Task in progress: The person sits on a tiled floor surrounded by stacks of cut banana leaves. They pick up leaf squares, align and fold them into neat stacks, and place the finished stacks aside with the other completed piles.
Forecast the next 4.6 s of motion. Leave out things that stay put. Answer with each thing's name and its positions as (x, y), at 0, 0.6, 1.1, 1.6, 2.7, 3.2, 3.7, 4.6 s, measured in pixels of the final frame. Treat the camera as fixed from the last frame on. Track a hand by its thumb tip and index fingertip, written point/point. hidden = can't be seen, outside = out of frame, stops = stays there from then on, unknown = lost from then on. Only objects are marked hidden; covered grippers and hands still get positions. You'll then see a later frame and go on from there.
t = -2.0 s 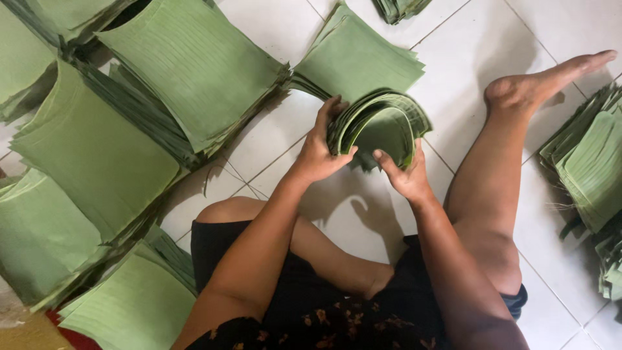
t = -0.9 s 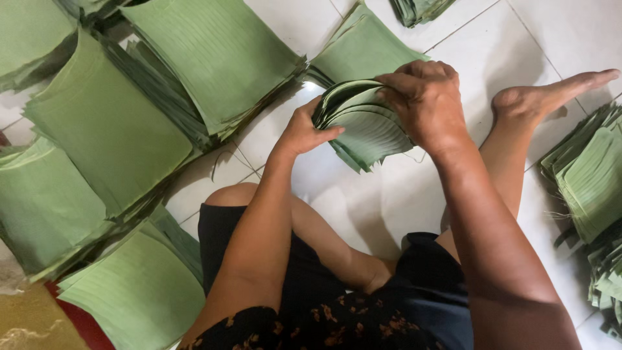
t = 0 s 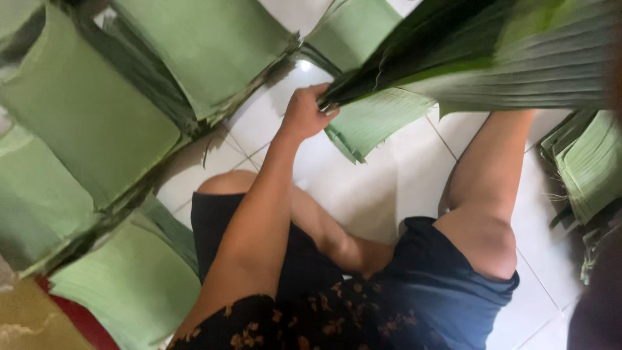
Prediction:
curled bundle of banana leaf squares: (374, 122) (325, 54) (356, 82) (350, 70) (341, 69) (371, 71) (454, 44) (377, 48)
thin stack of banana leaf squares: (486, 58) (480, 157) (395, 157) stops
left hand: (338, 107)/(336, 86) (287, 81)/(286, 43) (310, 73)/(307, 62) (328, 89)/(320, 68) (331, 83)/(321, 58) (340, 96)/(323, 51) (332, 88)/(327, 68) (263, 85)/(257, 59)
right hand: (459, 53)/(483, 7) (519, 146)/(571, 102) (366, 116)/(384, 83) (363, 95)/(373, 80) (359, 68)/(363, 45) (416, 38)/(413, 34) (502, 18)/outside (413, 67)/(412, 70)

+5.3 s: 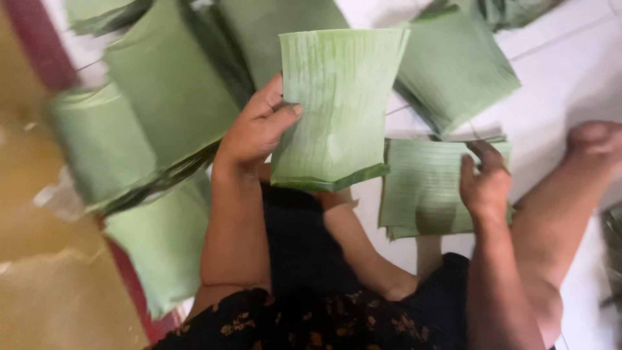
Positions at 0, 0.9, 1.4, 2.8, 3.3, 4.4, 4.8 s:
flat stack of pale banana leaves: hidden hidden hidden (428, 51) (493, 117) (430, 71) (359, 46)
single banana leaf piece: (335, 107) (117, 131) (107, 146) stops
left hand: (297, 110)/(305, 66) (74, 127)/(68, 120) (380, 106)/(366, 110) (439, 86)/(463, 49) (431, 96)/(433, 81) (374, 87)/(376, 79) (308, 36)/(290, 19)
right hand: (467, 157)/(470, 144) (488, 228)/(489, 214) (470, 122)/(481, 107) (488, 87)/(491, 86) (557, 83)/(576, 62) (462, 72)/(459, 62) (399, 87)/(399, 67)

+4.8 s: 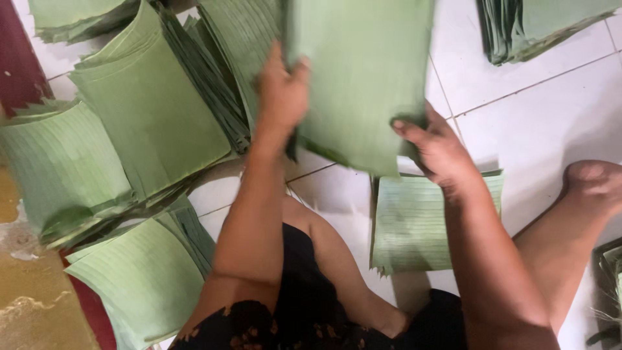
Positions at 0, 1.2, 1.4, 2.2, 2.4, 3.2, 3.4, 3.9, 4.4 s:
thin stack of banana leaf squares: (428, 224) (428, 224) (448, 226) (454, 172) (434, 139) (462, 158) stops
flat stack of pale banana leaves: (360, 78) (273, 58) stops
thick uneven stack of banana leaves: outside outside outside outside outside outside (548, 253) (513, 226) (444, 197)
left hand: (304, 61)/(285, 40) (354, 142)/(347, 127) (415, 184)/(421, 157) (409, 132)/(403, 118) (390, 109)/(382, 85) (524, 290)/(591, 258) (501, 252)/(576, 277) (435, 223)/(448, 199) (409, 204)/(411, 176)
right hand: (400, 122)/(400, 98) (496, 229)/(514, 215) (475, 264)/(485, 249) (571, 282)/outside (587, 286)/outside outside (610, 340)/(602, 313) (521, 292)/(618, 280) (443, 227)/(450, 217)

